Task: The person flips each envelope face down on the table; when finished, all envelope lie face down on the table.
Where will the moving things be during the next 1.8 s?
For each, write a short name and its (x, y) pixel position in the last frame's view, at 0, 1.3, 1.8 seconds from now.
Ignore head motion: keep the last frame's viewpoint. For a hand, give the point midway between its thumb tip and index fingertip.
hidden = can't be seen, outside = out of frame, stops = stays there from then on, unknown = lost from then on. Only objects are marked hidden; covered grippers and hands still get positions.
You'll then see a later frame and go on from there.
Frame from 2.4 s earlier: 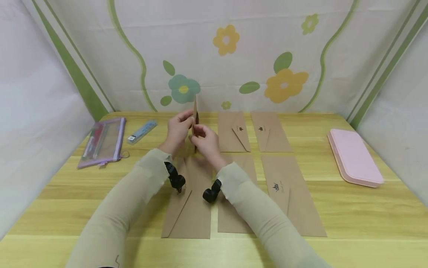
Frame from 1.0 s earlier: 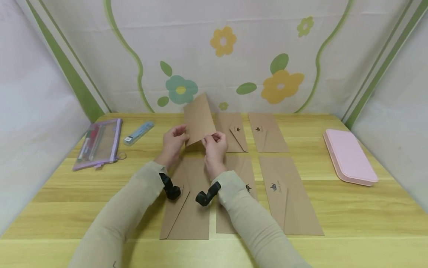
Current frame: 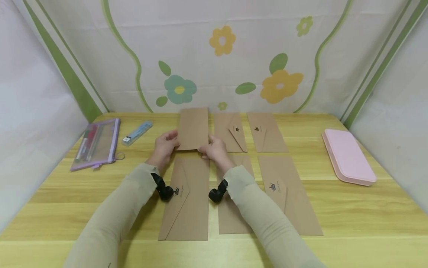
left hand: (177, 137) (184, 130) (204, 129)
right hand: (203, 141) (212, 132) (235, 129)

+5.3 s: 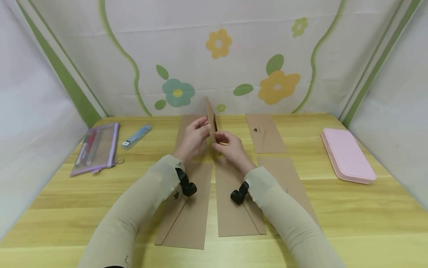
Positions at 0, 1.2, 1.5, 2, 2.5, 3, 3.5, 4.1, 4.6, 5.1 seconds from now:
brown paper envelope: (211, 124) (219, 120) (221, 119) (225, 119) (227, 121) (226, 122) (227, 129) (229, 134) stops
left hand: (208, 120) (223, 129) (223, 131) (218, 132) (217, 134) (215, 137) (214, 140) (215, 143) (214, 141) (225, 137)
right hand: (213, 140) (226, 134) (229, 133) (233, 133) (236, 136) (241, 136) (243, 143) (242, 151) (242, 150) (247, 142)

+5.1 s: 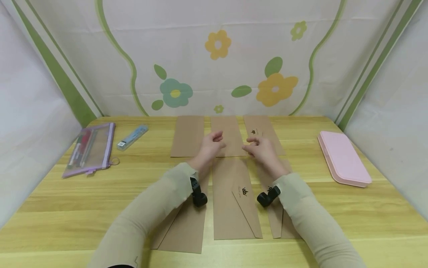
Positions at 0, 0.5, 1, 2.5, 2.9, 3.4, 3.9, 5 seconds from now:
brown paper envelope: (263, 135) (263, 135) (263, 135) (258, 133) (253, 130) (247, 125) (246, 123) (254, 123)
left hand: (223, 138) (239, 141) (251, 144) (252, 142) (247, 137) (248, 130) (252, 128) (263, 131)
right hand: (245, 144) (264, 141) (282, 144) (273, 148) (264, 148) (256, 148) (252, 142) (266, 138)

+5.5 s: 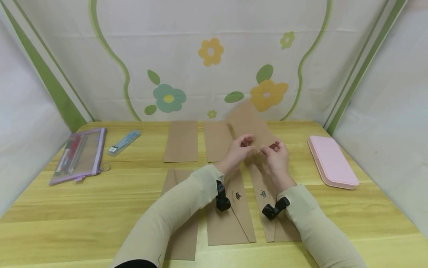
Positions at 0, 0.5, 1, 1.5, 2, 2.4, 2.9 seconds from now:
brown paper envelope: (251, 127) (256, 128) (256, 127) (256, 135) (255, 139) stops
left hand: (256, 142) (245, 144) (243, 143) (244, 149) (242, 150) (239, 146) (237, 145)
right hand: (266, 143) (269, 146) (272, 146) (273, 151) (274, 154) (277, 153) (270, 143)

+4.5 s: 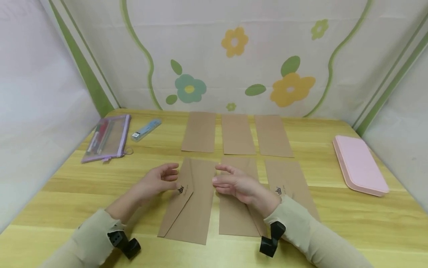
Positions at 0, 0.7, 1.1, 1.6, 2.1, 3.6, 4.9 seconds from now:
brown paper envelope: (191, 199) (188, 193) (181, 189) (179, 183) (187, 181) (200, 181) (205, 178)
left hand: (177, 175) (170, 173) (164, 167) (171, 164) (184, 164) (199, 169) (192, 171)
right hand: (214, 175) (205, 177) (193, 177) (186, 169) (185, 172) (199, 168) (216, 165)

